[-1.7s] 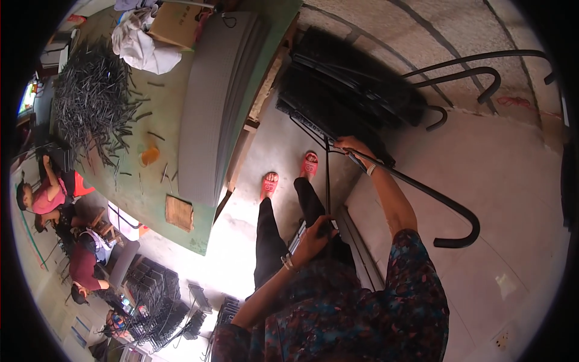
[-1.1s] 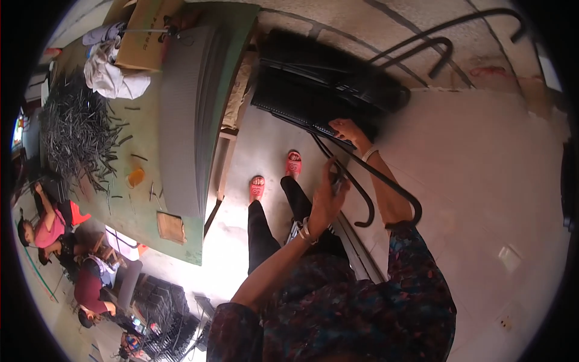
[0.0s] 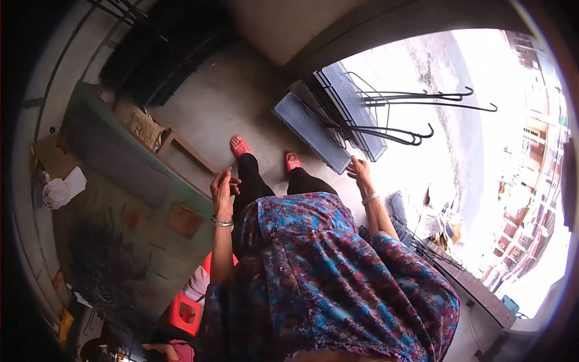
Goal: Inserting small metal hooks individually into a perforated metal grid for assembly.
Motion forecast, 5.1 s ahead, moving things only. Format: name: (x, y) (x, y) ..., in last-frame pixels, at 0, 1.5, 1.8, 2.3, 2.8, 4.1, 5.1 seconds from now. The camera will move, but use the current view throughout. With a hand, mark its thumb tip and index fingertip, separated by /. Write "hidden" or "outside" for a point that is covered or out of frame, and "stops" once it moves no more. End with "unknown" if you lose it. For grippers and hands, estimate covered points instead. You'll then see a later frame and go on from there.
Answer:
perforated metal grid with hooked rod: (312, 132) (319, 184) (319, 242) (288, 243) (218, 238) (188, 218) (193, 221)
left hand: (227, 171)/(230, 168) (324, 217)/(312, 199) (351, 187)/(334, 170) (288, 227)/(284, 227) (204, 320)/(209, 312) (149, 259)/(154, 258) (163, 285)/(160, 279)
right hand: (353, 154)/(353, 159) (454, 242)/(443, 209) (486, 315)/(485, 300) outside (222, 220)/(225, 207) (195, 186)/(206, 176) (233, 154)/(218, 157)

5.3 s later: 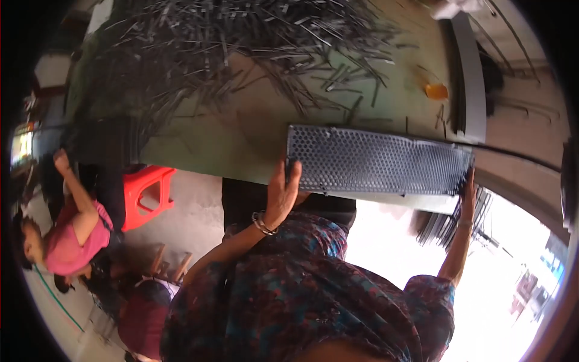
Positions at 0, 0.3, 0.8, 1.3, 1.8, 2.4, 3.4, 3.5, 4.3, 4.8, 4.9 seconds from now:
perforated metal grid with hooked rod: (380, 165) (368, 155) (373, 154) (379, 156) (376, 154) (365, 142) (347, 149) stops
left hand: (299, 164)/(286, 148) (268, 139)/(253, 130) (251, 120)/(244, 105) (249, 121)/(240, 107) (239, 123)/(231, 113) (254, 143)/(259, 143) (186, 120)/(163, 113) (185, 120)/(161, 115) (211, 99)/(194, 85) (192, 120)/(200, 119) (191, 107)/(198, 106)
right hand: (468, 183)/(470, 169) (463, 179)/(452, 178) (456, 171)/(449, 172) (458, 178)/(450, 172) (456, 173)/(449, 165) (462, 171)/(459, 170) (281, 107)/(280, 93) (264, 104)/(264, 90) (246, 63)/(236, 47) (215, 53)/(246, 35) (211, 58)/(240, 32)

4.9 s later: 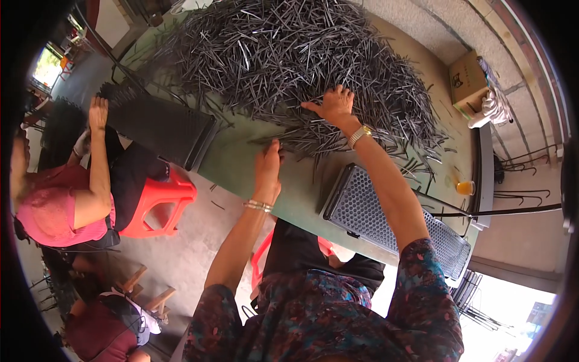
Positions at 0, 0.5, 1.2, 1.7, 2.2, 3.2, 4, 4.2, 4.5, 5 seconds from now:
bundle of thin dark metal hooks: hidden (309, 134) (318, 146) (326, 135) (326, 121) (337, 127) (332, 120) (345, 117) (339, 118) (306, 105)
left hand: (274, 140)/(278, 143) (299, 118)/(307, 120) (314, 133)/(314, 133) (330, 116)/(330, 115) (332, 104)/(331, 116) (335, 101)/(337, 106) (330, 95)/(332, 97) (351, 102)/(353, 106) (341, 97)/(349, 102) (324, 104)/(320, 104)
right hand: (303, 106)/(330, 96) (324, 121)/(324, 105) (341, 124)/(342, 115) (334, 118)/(337, 117) (335, 116)/(337, 116) (353, 124)/(362, 106) (392, 115)/(393, 122) (370, 101)/(371, 108) (344, 113)/(348, 106) (328, 170)/(330, 140)

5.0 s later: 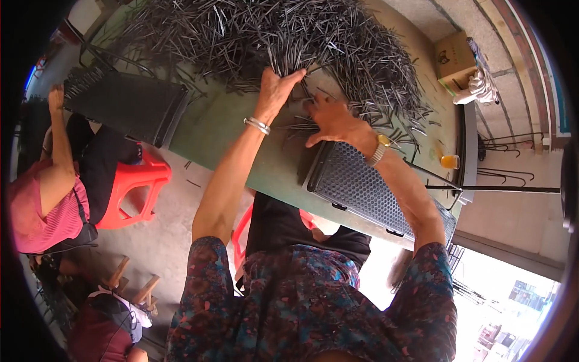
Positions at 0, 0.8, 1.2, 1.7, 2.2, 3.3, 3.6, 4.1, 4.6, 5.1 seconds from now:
bundle of thin dark metal hooks: (286, 72) (277, 82) (293, 96) (306, 91) (315, 78) (319, 90) (301, 89) (299, 85) (297, 88) (305, 99)
left hand: (305, 71)/(300, 71) (291, 71)/(290, 75) (306, 91)/(309, 92) (315, 77)/(316, 78) (326, 90)/(318, 79) (322, 106)/(315, 94) (322, 96)/(320, 99) (312, 90)/(311, 88) (312, 94)/(311, 91) (311, 104)/(298, 90)
right hand: (309, 140)/(311, 108) (313, 126)/(312, 115) (328, 96)/(334, 94) (319, 86)/(322, 80) (291, 89)/(323, 68) (330, 52)/(323, 63) (358, 48)/(349, 57) (313, 79)/(325, 68) (312, 83)/(316, 78) (288, 98)/(313, 76)

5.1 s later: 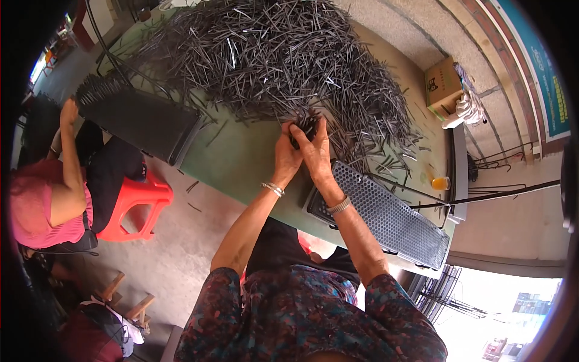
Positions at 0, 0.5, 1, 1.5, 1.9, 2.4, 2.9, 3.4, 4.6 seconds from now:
bundle of thin dark metal hooks: (304, 129) (296, 143) (294, 145) (292, 146) (288, 144) (293, 149) (292, 167) (312, 201) (323, 216)
left hand: (309, 134)/(298, 121) (310, 146)/(302, 137) (305, 144)/(295, 133) (307, 147)/(293, 137) (303, 150)/(298, 135) (301, 151)/(293, 147) (302, 160)/(304, 156) (325, 200)/(326, 192) (335, 213)/(336, 211)
right hand: (289, 128)/(311, 108) (305, 121)/(295, 120) (301, 133)/(294, 126) (289, 136)/(289, 126) (275, 146)/(277, 136) (373, 150)/(372, 148) (365, 159)/(367, 157) (337, 159)/(340, 156) (359, 159)/(361, 157)

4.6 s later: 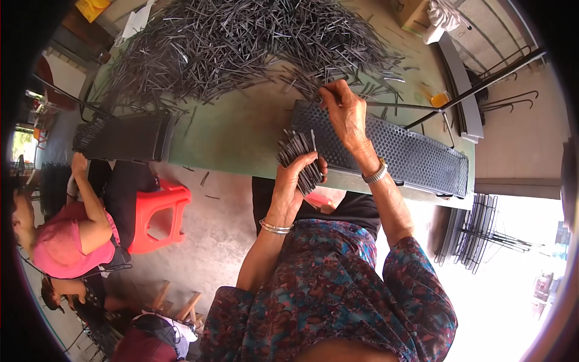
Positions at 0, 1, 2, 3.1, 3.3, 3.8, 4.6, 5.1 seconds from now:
single thin dark metal hook: hidden hidden hidden (321, 152) (320, 152) (325, 151) (338, 102) (325, 102)
right hand: (324, 92)/(326, 90) (333, 91)/(337, 90) (317, 138)/(314, 133) (325, 138)/(319, 134) (324, 139)/(318, 135) (328, 138)/(324, 135) (343, 93)/(345, 90) (332, 101)/(332, 96)

